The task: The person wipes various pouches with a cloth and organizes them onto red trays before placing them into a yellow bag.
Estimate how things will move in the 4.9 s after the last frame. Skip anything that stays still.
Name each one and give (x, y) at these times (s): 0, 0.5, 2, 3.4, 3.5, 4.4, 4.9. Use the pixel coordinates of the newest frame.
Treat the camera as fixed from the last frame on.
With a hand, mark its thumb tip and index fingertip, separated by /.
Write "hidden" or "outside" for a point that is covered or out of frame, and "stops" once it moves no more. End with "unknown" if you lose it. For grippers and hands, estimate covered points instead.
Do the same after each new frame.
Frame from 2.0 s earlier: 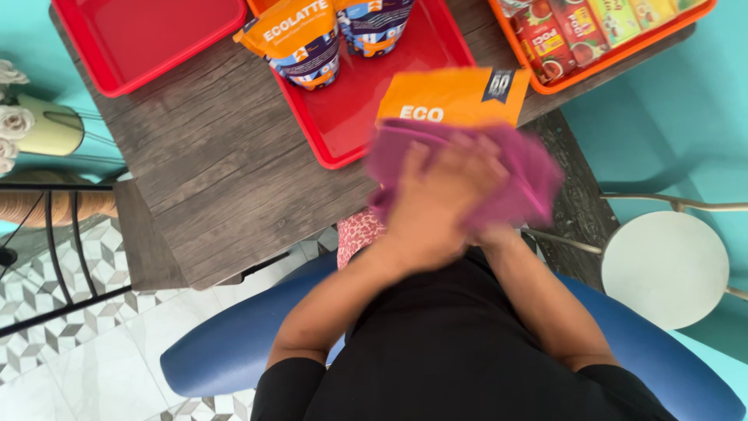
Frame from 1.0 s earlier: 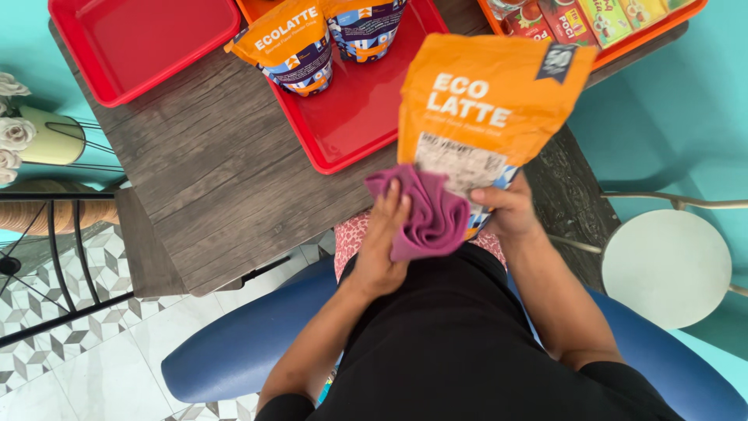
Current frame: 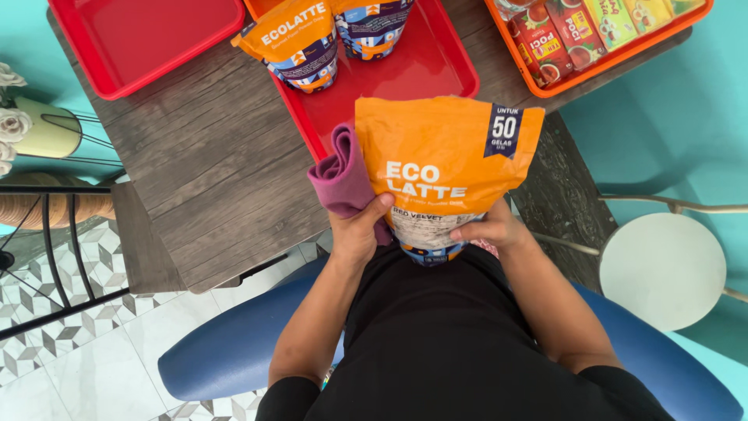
purple cloth: (342, 178) (348, 180) (307, 67) (343, 75) (341, 74) (324, 55) (314, 71)
orange Eco Latte red velvet pouch: (442, 175) (417, 171) (365, 109) (383, 129) (384, 128) (359, 84) (362, 96)
left hand: (390, 198)/(372, 174) (385, 188)/(369, 175) (332, 91)/(318, 84) (367, 103)/(352, 81) (364, 104)/(352, 81) (352, 91)/(332, 64) (334, 106)/(315, 81)
right hand: (456, 237)/(445, 172) (491, 162)/(486, 155) (378, 119)/(380, 118) (376, 117)/(373, 118) (372, 117)/(372, 120) (364, 101)/(370, 98) (386, 84)/(386, 82)

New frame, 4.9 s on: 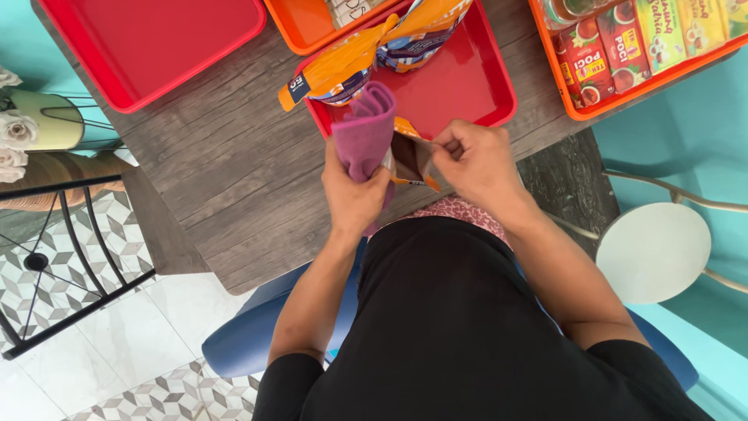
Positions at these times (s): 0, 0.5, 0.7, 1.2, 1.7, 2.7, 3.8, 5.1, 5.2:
purple cloth: (363, 136) (365, 141) (364, 142) (327, 170) (351, 190) (361, 197) stops
orange Eco Latte red velvet pouch: (409, 157) (411, 164) (408, 158) (411, 124) (410, 120) (422, 121) (419, 116) (438, 124) (438, 126)
left hand: (377, 164)/(357, 134) (387, 166)/(367, 139) (388, 161)/(365, 135) (338, 190)/(313, 166) (362, 162)/(344, 126) (413, 99)/(414, 98) (397, 93)/(400, 91) (423, 96)/(416, 85) (423, 91)/(418, 86)
right hand: (436, 146)/(437, 144) (433, 156)/(434, 149) (416, 193)/(422, 145) (453, 130)/(451, 109) (448, 93)/(452, 85) (439, 98)/(442, 91) (470, 89)/(470, 80) (481, 77)/(481, 69) (477, 87)/(476, 72)

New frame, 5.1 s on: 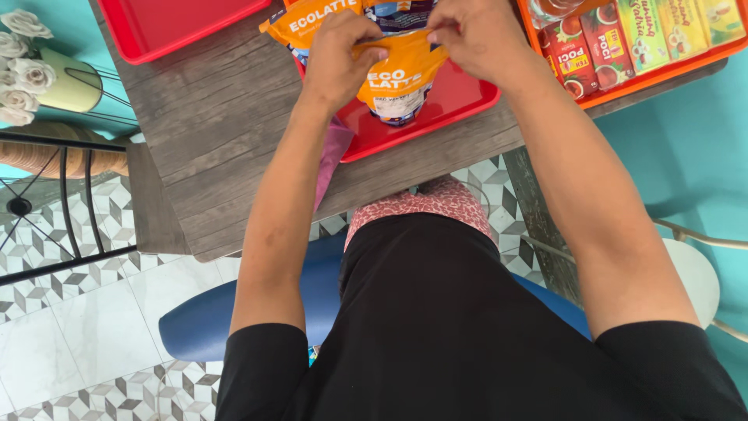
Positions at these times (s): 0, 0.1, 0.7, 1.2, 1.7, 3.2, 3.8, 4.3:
purple cloth: (331, 154) (331, 154) (331, 154) (331, 154) (331, 154) (329, 132) (368, 93) (370, 88)
orange Eco Latte red velvet pouch: (397, 82) (397, 83) (397, 92) (397, 95) (396, 93) (384, 96) (399, 94) (402, 91)
left hand: (382, 53)/(374, 39) (384, 49)/(378, 43) (395, 52)/(394, 48) (398, 52)/(397, 48) (376, 68)/(371, 62) (340, 144)/(306, 128) (380, 118)/(363, 92) (383, 113)/(363, 92)
right hand: (436, 38)/(436, 30) (431, 46)/(429, 30) (415, 53)/(416, 41) (412, 54)/(418, 46) (438, 57)/(443, 50) (382, 138)/(412, 91) (404, 140)/(409, 103) (407, 141)/(409, 101)

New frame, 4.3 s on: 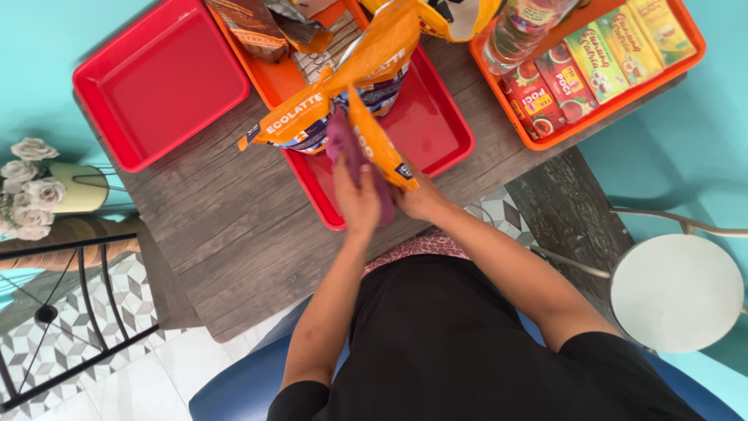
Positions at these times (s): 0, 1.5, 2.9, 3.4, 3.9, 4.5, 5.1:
purple cloth: (348, 146) (342, 154) (377, 133) (339, 130) (335, 147) (341, 143) (401, 121)
orange Eco Latte red velvet pouch: (380, 143) (393, 151) (420, 166) (396, 167) (396, 180) (409, 178) (400, 169)
left hand: (364, 166)/(343, 148) (349, 164)/(341, 159) (397, 171)/(383, 145) (358, 160)/(349, 146) (347, 171)/(341, 160) (355, 169)/(345, 157) (426, 173)/(411, 145)
right hand: (391, 187)/(388, 150) (393, 193)/(389, 178) (403, 130)/(387, 129) (391, 155)/(377, 149) (393, 160)/(375, 160) (402, 160)/(387, 157) (413, 177)/(397, 174)

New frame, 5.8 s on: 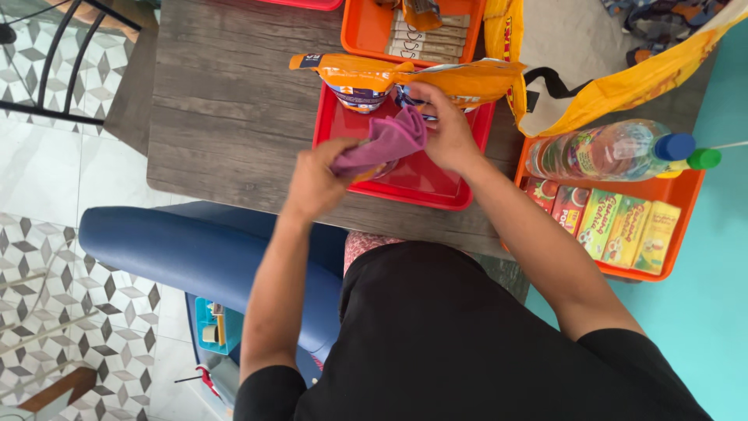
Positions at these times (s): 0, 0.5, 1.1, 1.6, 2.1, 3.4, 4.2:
purple cloth: (383, 143) (357, 105) (339, 98) (224, 136) (336, 197) (349, 231) (365, 208)
orange Eco Latte red velvet pouch: (374, 171) (371, 144) (366, 140) (347, 137) stops
left hand: (359, 172)/(359, 140) (331, 115)/(336, 95) (324, 122)/(315, 95) (243, 144)/(228, 135) (342, 202)/(338, 199) (348, 209)/(345, 204) (366, 220)/(356, 213)
right hand: (407, 132)/(411, 95) (407, 137)/(406, 130) (397, 140)/(397, 131) (417, 140)/(415, 116) outside outside (595, 9)/outside

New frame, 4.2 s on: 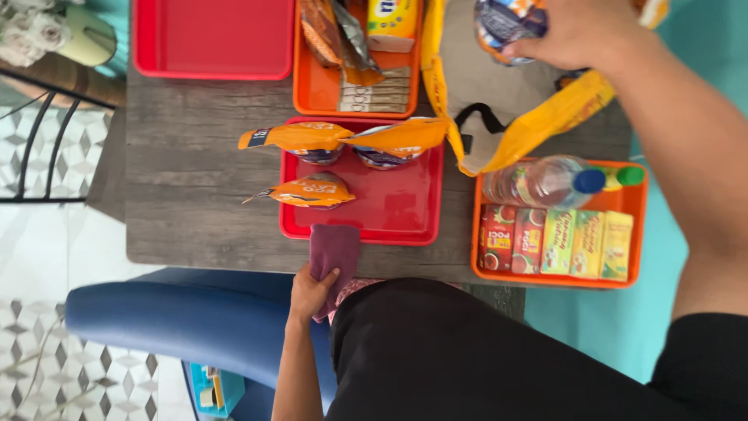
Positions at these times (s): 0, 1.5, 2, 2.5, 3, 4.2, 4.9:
purple cloth: (334, 257) (327, 282) (325, 279) (337, 272) (365, 250) (346, 311) (304, 329)
navy and orange patterned pouch: (512, 26) (491, 99) stops
white and tan stick sachet: hidden hidden hidden (555, 69) (433, 217) (372, 277) (311, 302)
left hand: (336, 270)/(327, 262) (326, 267)/(326, 262) (327, 266)/(323, 264) (338, 284)/(339, 275) (365, 256)/(367, 234) (350, 342)/(342, 281) (310, 320)/(305, 287)
right hand: (512, 59)/(536, 3) (534, 8)/(534, 1) (510, 39)/(495, 19) (582, 43)/(639, 1) (464, 228)/(472, 225) (371, 316)/(371, 298) (332, 322)/(328, 309)

